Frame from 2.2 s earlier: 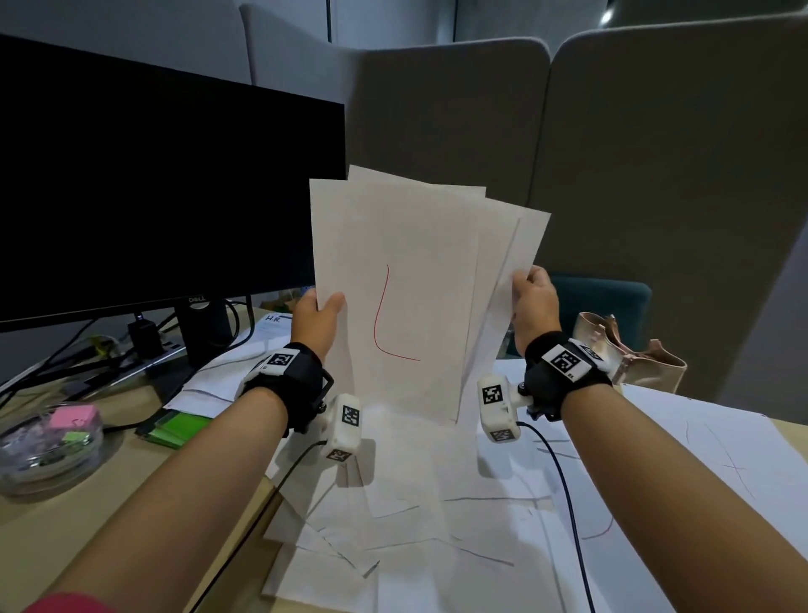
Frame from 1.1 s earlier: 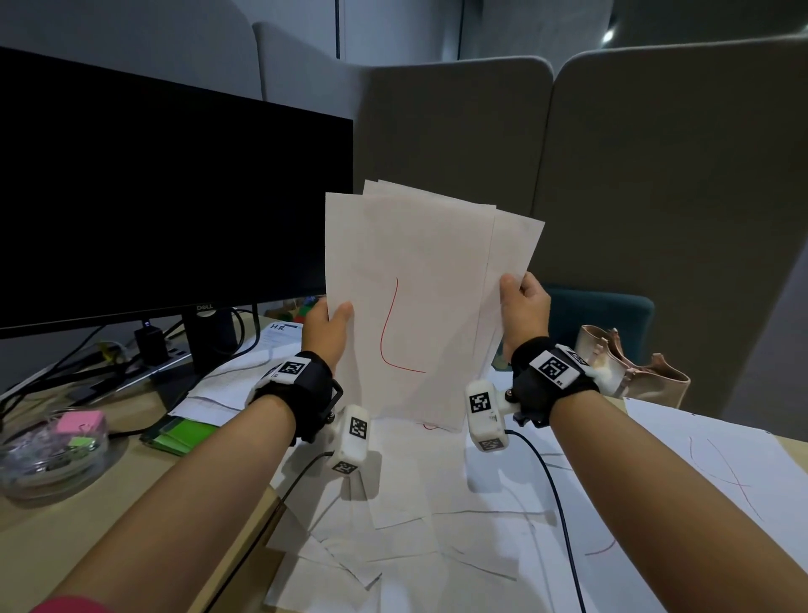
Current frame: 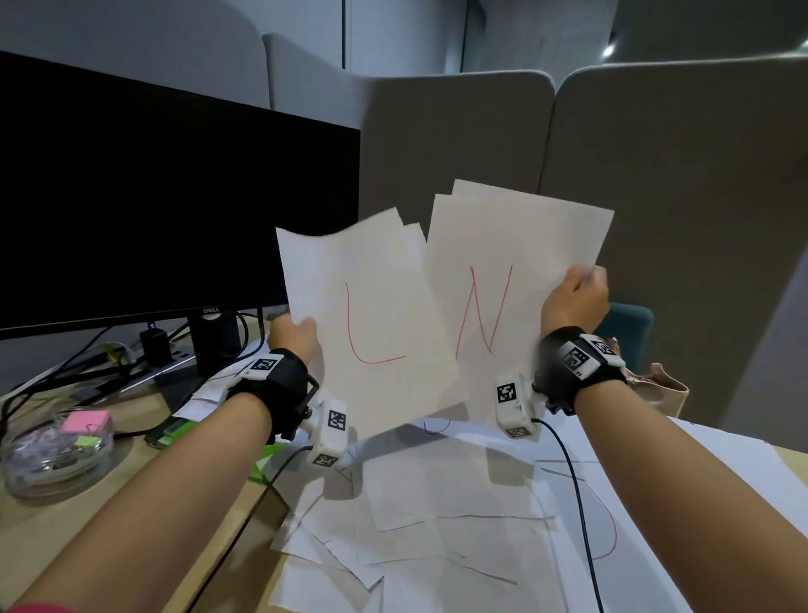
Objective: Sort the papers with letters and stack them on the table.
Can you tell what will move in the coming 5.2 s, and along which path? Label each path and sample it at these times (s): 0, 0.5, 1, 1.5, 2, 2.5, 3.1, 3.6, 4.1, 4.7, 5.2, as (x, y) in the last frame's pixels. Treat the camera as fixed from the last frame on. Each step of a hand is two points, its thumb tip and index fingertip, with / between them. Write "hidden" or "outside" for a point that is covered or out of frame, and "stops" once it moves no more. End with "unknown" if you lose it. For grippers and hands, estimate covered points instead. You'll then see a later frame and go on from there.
white sheet with red letter L: (371, 326) (410, 440) (361, 400) (335, 270) (376, 285) (416, 309) (420, 323) (434, 320) (439, 320) (441, 319) (456, 324)
white sheets with red letter N: (502, 303) (531, 258) (499, 284) (487, 303) (501, 298) (509, 277) hidden hidden hidden hidden hidden
left hand: (306, 323)/(310, 320) (339, 414)/(328, 408) (326, 367)/(324, 369) (274, 268)/(271, 253) (304, 272)/(304, 267) (345, 294)/(343, 295) (353, 316)/(348, 305) (365, 306)/(371, 310) (366, 298)/(369, 302) (385, 318)/(379, 304) (405, 285)/(405, 274)
right hand: (586, 271)/(573, 282) (616, 240)/(603, 245) (582, 260)/(569, 265) (572, 268)/(560, 275) (553, 270)/(544, 283) (520, 284)/(525, 291) (483, 299)/(502, 284) (495, 293)/(499, 287) (499, 296)/(495, 315) (498, 304)/(501, 305) (518, 283)/(528, 278)

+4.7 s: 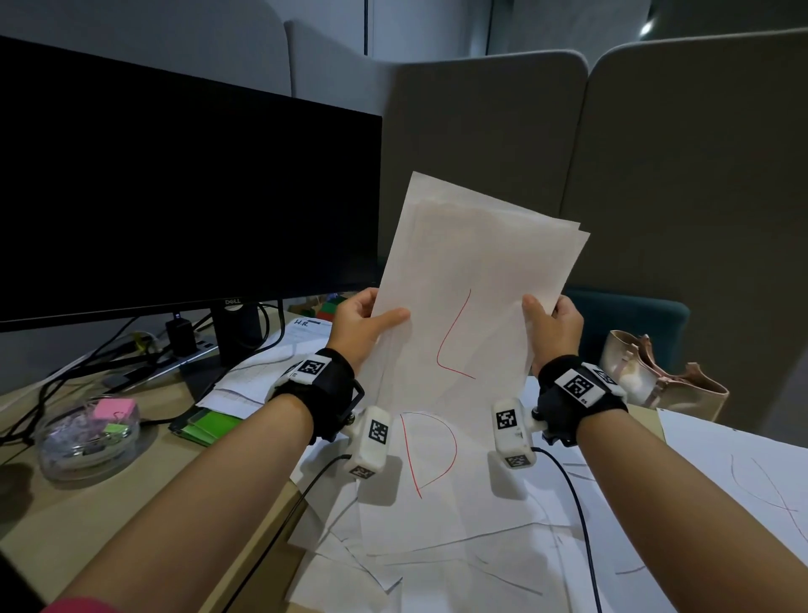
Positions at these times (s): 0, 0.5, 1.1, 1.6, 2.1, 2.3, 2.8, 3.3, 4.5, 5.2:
white sheet with red letter L: (465, 313) (480, 320) (470, 447) (464, 438) (467, 431) (459, 432) (511, 401) (525, 400) (475, 450) (461, 398)
left hand: (406, 312)/(400, 297) (427, 278)/(427, 266) (387, 416)/(379, 412) (403, 435)/(373, 428) (392, 415)/(379, 426) (387, 418)/(378, 427) (396, 422)/(380, 424) (391, 429)/(378, 425) (397, 419)/(384, 421) (396, 380)/(399, 356)
right hand: (525, 299)/(528, 299) (547, 277)/(558, 272) (508, 394)/(509, 394) (527, 396)/(517, 399) (536, 397)/(536, 396) (525, 399)/(526, 397) (575, 376)/(590, 370) (592, 397)/(593, 400) (544, 406)/(541, 407) (506, 395)/(508, 395)

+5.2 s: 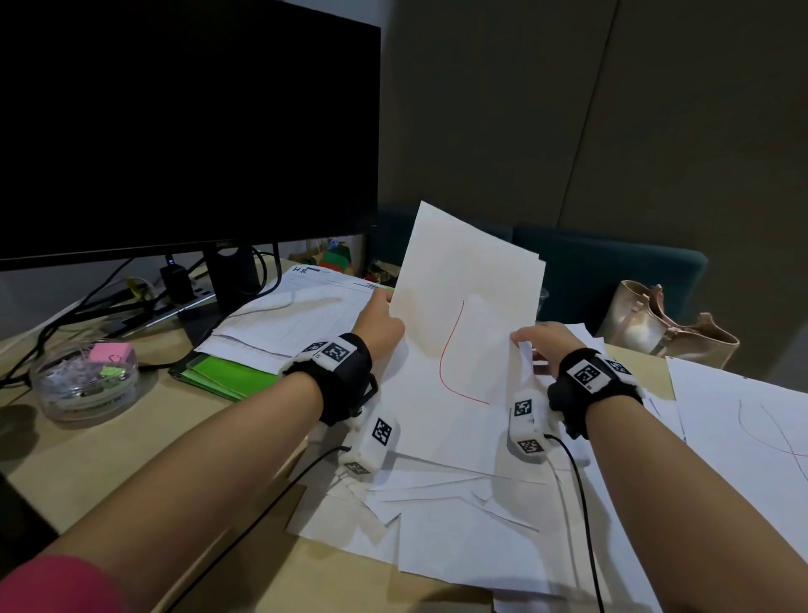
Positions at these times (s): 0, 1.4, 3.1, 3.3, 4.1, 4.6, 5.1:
white sheet with red letter L: (465, 344) (460, 380) hidden (440, 392) stops
bunch of white sheets with red letter M on top: hidden hidden (553, 308) (578, 262) (536, 257) (467, 207) (506, 311)
left hand: (397, 325)/(401, 301) (388, 363)/(379, 352) unknown
right hand: (511, 342)/(513, 341) (538, 353)/(534, 352) (663, 296)/(668, 283) (694, 263)/(709, 247) (626, 185)/(627, 176) (575, 106)/(581, 97) (619, 307)/(626, 300)

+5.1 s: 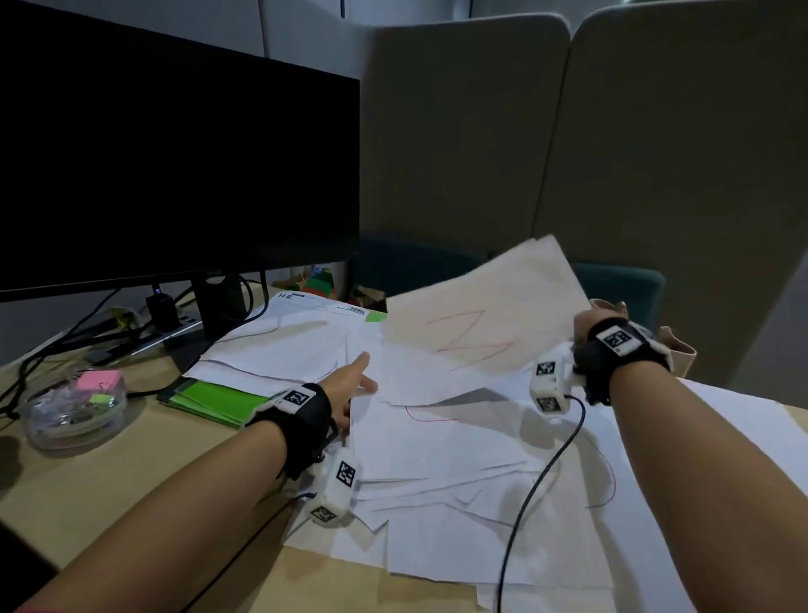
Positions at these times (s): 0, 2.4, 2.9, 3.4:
bunch of white sheets with red letter M on top: (480, 329) (431, 406) (438, 409) (481, 382)
left hand: (367, 356)/(379, 393) (369, 403)/(354, 399) (371, 382)/(348, 389) (364, 401)/(351, 397)
right hand: (578, 321)/(585, 315) (506, 397)/(516, 394) (498, 405)/(519, 410) (548, 362)/(549, 359)

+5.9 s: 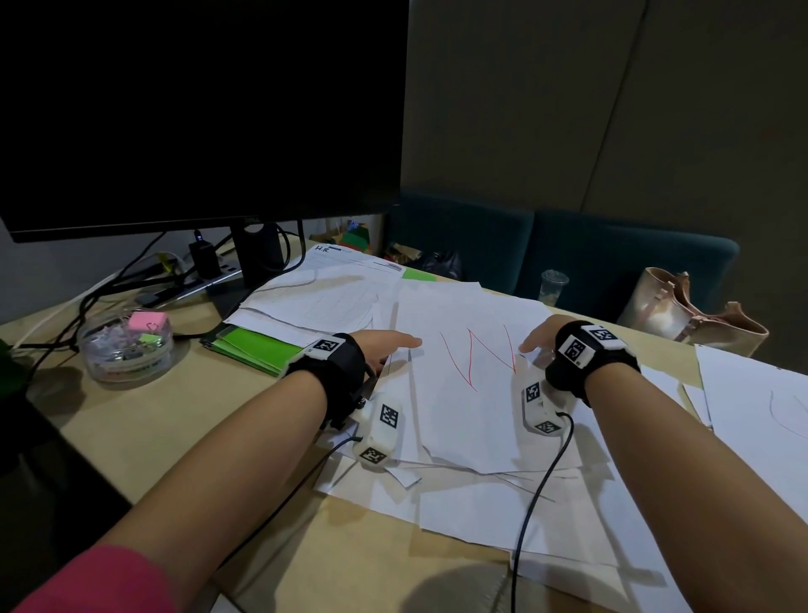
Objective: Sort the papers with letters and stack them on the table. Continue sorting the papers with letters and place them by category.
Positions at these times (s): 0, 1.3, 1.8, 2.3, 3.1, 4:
white sheet with red letter L: hidden hidden (454, 366) (454, 366) (433, 355) (441, 339)
bunch of white sheets with red letter M on top: (477, 367) (468, 351) (546, 373) (629, 396) stops
left hand: (423, 346)/(405, 353) (427, 365)/(412, 360) (402, 368)/(401, 360) (400, 369)/(398, 365) (373, 371)/(378, 357) (390, 372)/(377, 348)
right hand: (523, 360)/(523, 350) (528, 339)/(531, 333) unknown

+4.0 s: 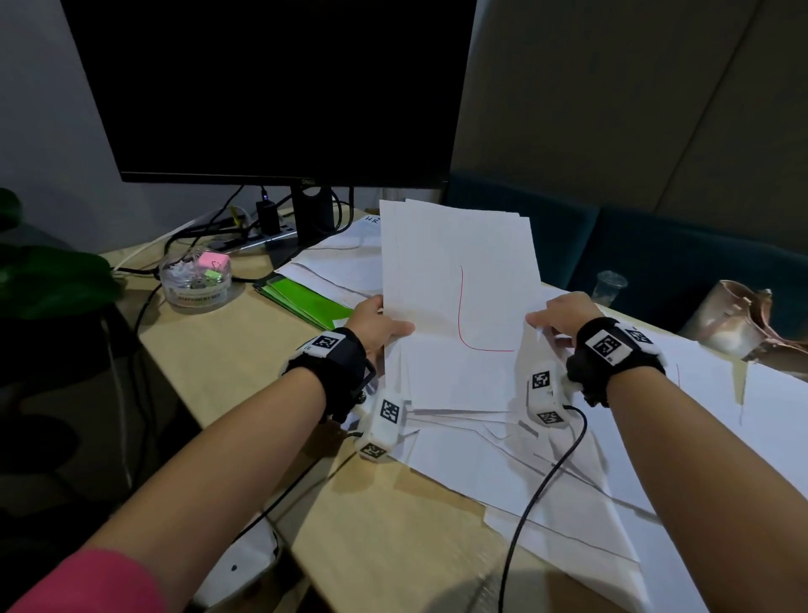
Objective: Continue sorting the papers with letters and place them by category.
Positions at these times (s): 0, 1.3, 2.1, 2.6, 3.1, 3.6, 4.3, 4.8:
white sheet with red letter L: (465, 310) (438, 338) (451, 321) (494, 323) (493, 338) (506, 333) (491, 332) (490, 331)
white sheet with red letter D: hidden hidden hidden hidden (443, 349) (437, 320) (467, 318) (458, 321)
left hand: (412, 333)/(405, 310) (378, 350)/(377, 344) (405, 324)/(406, 299) (489, 373)/(488, 336) (409, 340)/(388, 331) (384, 306)/(381, 291) (470, 369)/(477, 322) (433, 331)/(458, 310)
right hand: (529, 324)/(542, 323) (513, 341)/(518, 344) (493, 311)/(511, 318) (506, 310)/(494, 314) (516, 326)/(501, 330) (540, 311)/(525, 313) (486, 282)/(476, 309) (492, 275)/(480, 303)

